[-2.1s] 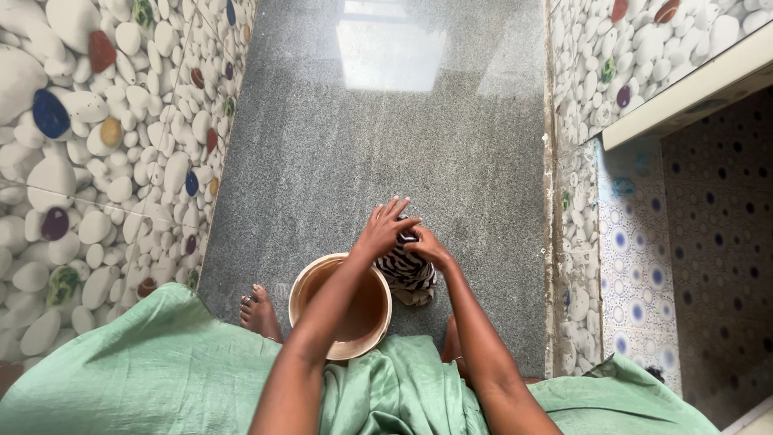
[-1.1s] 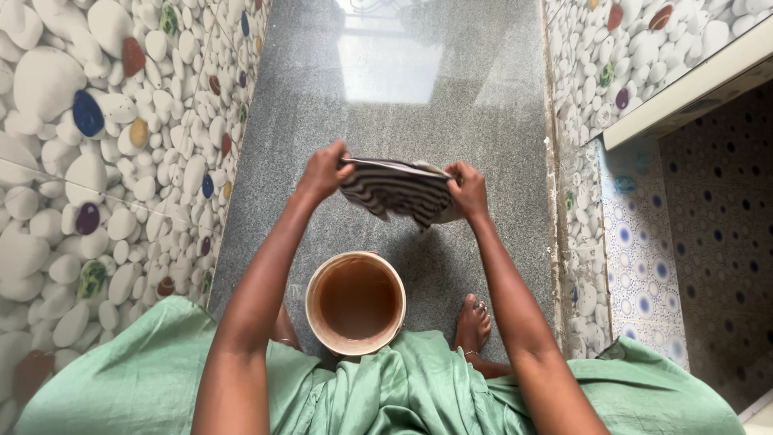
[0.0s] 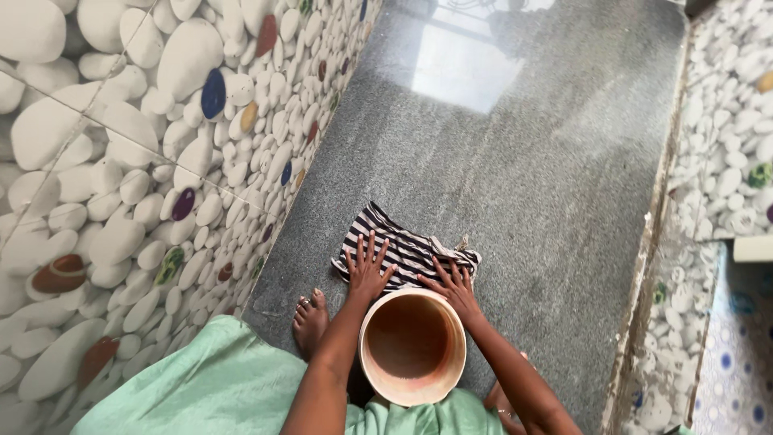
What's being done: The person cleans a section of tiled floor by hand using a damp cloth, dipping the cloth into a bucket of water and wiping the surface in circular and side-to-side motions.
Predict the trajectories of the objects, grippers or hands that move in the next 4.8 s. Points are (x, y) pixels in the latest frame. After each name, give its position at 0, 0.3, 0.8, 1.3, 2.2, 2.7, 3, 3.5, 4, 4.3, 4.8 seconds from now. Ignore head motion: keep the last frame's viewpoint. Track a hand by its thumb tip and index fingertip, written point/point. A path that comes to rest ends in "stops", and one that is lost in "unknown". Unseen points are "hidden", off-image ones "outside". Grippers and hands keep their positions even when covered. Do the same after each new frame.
black and white striped cloth: (405, 254) (392, 247) (364, 232) (376, 146) (342, 216) (380, 181) (476, 154) (458, 136) (385, 121) (388, 102) (421, 107)
left hand: (395, 267)/(385, 239) (379, 251)/(362, 229) (344, 231)/(320, 216) (357, 150)/(346, 129) (315, 222)/(298, 207) (357, 182)/(339, 167) (371, 187)/(356, 169) stops
right hand: (425, 298)/(418, 275) (414, 284)/(403, 263) (385, 265)/(372, 250) (390, 166)/(383, 152) (343, 232)/(341, 210) (363, 165)/(354, 152) (473, 140)/(481, 127) (433, 120)/(450, 105) (354, 117)/(356, 101) (364, 101)/(368, 83) (408, 102)/(414, 89)

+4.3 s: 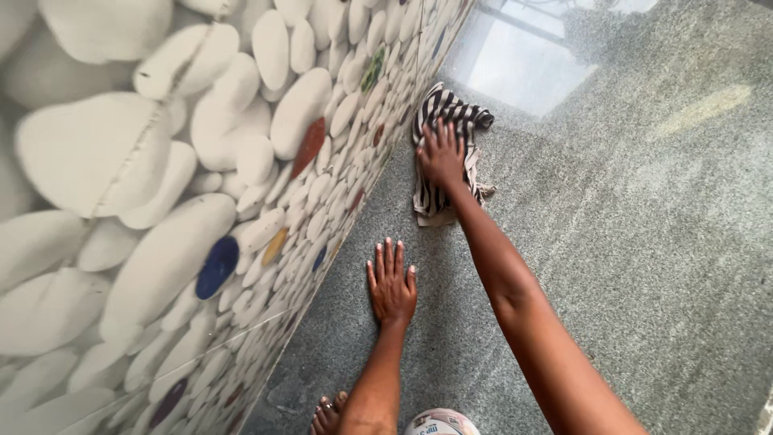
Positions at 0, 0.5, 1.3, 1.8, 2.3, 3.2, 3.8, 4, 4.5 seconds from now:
black and white striped cloth: (447, 153) (488, 165) (474, 218) (611, 237) (725, 354) (499, 213) (461, 163) (424, 190) (536, 201)
right hand: (417, 150)/(425, 127) (473, 158)/(482, 139) (441, 220)/(461, 195) (596, 230)/(627, 216) (703, 331)/(738, 339) (496, 208)/(503, 188) (420, 174)/(419, 151) (386, 222)/(376, 201) (514, 203)/(525, 182)

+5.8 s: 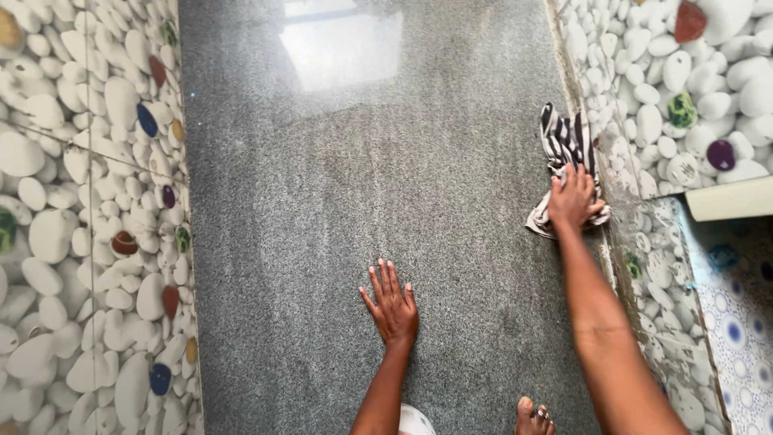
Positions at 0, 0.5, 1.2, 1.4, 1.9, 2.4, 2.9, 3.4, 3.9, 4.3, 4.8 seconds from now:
black and white striped cloth: (568, 172) (374, 219) (576, 252) (461, 265) (560, 290) (468, 329) (588, 349) (488, 348) (547, 350) (583, 347) (462, 342)
left hand: (408, 284)/(388, 262) (400, 287)/(377, 269) (413, 291)/(379, 269) (441, 321)/(417, 293) (460, 354)/(448, 323) (474, 378)/(458, 353) (479, 397)/(463, 373) (482, 402)/(464, 374) (479, 403)/(464, 374) (478, 400)/(463, 369) (464, 418)/(440, 384)
right hand: (555, 178)/(570, 164) (364, 257)/(355, 237) (544, 257)/(551, 238) (434, 295)/(426, 279) (553, 299)/(564, 276) (442, 371)/(440, 344) (576, 357)/(584, 333) (474, 388)/(452, 367) (537, 368)/(556, 333) (532, 374)/(554, 339) (482, 361)/(469, 317)

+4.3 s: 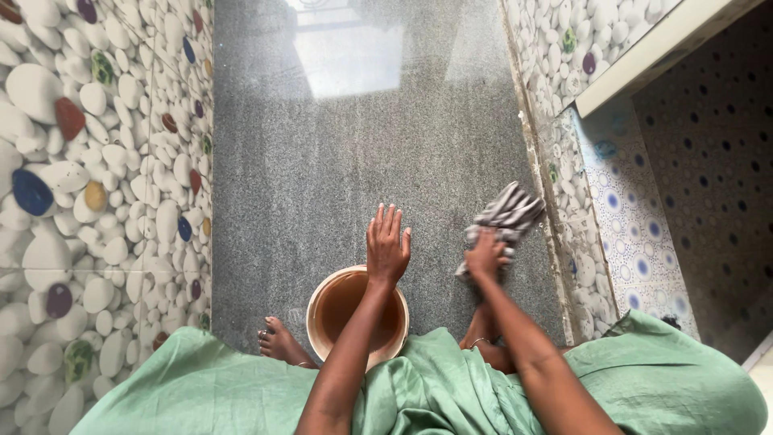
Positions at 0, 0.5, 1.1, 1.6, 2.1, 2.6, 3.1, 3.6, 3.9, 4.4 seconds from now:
black and white striped cloth: (504, 226) (403, 203) (418, 202) (416, 201) (393, 230) (521, 204) (362, 227) (512, 170) (434, 176) (447, 144)
left hand: (408, 230)/(398, 212) (392, 229)/(376, 208) (410, 232)/(394, 205) (405, 228)/(387, 205) (405, 229)/(387, 204) (409, 229)/(393, 199) (407, 231)/(387, 201) (387, 219)/(368, 181) (374, 194)/(355, 169) (354, 184)/(334, 169)
right hand: (465, 250)/(483, 223) (415, 213)/(410, 189) (421, 225)/(426, 211) (389, 189)/(392, 179) (382, 255)/(383, 233) (514, 211)/(536, 201) (372, 256)/(365, 232) (501, 174)/(521, 167) (405, 185)/(409, 173) (453, 146)/(453, 137)

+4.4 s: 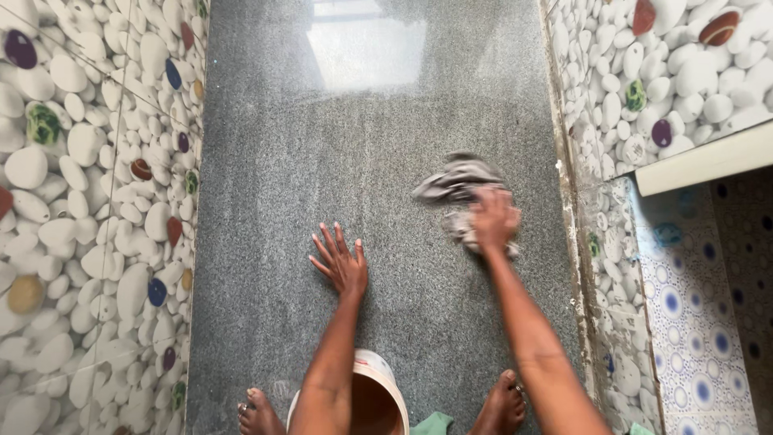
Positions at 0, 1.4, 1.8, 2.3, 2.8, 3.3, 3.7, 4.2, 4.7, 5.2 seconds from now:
black and white striped cloth: (469, 199) (529, 146) (362, 149) (514, 146) (435, 178) (510, 205) (480, 253) (468, 281) (492, 300) (400, 318)
left hand: (358, 242)/(336, 224) (361, 245)/(339, 228) (361, 243)/(340, 226) (359, 245)/(336, 227) (359, 243)/(337, 224) (353, 243)/(332, 226) (366, 245)/(343, 228) (415, 300)/(402, 267) (397, 313)/(374, 283) (374, 346)/(348, 322)
right hand: (476, 203)/(476, 191) (527, 150)/(540, 139) (343, 168)/(338, 157) (512, 156)/(523, 143) (418, 189)/(413, 175) (512, 222)/(522, 204) (456, 268)/(452, 255) (478, 303)/(481, 281) (455, 314)/(467, 292) (403, 359)/(389, 339)

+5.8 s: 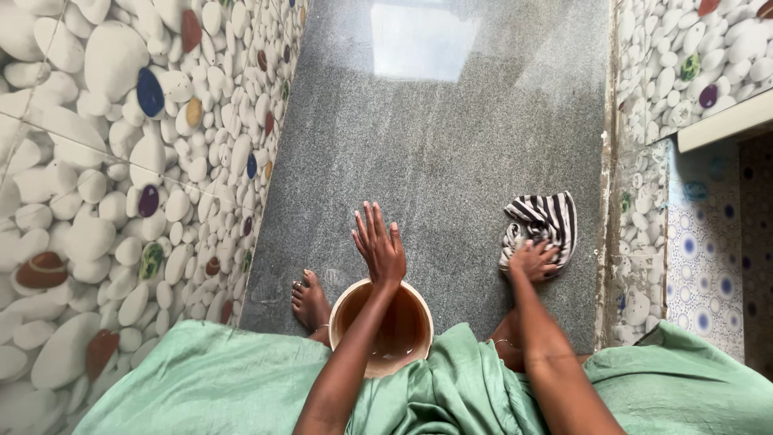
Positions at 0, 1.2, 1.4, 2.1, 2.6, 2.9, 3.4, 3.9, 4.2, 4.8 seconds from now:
black and white striped cloth: (539, 231) (515, 194) (395, 187) (512, 152) (395, 141) (398, 136) (421, 84) (411, 122) (410, 139) (467, 71)
left hand: (394, 223)/(373, 204) (385, 204)/(366, 176) (383, 195)/(366, 171) (371, 191)/(353, 169) (351, 172)/(332, 164) (350, 168)/(331, 161) stops
right hand: (527, 235)/(550, 233) (479, 195)/(498, 181) (377, 214)/(380, 193) (501, 165)/(526, 153) (375, 157)/(389, 144) (383, 138)/(393, 118) (409, 77)/(421, 59) (393, 137)/(398, 120) (383, 153)/(384, 133) (454, 76)/(465, 59)

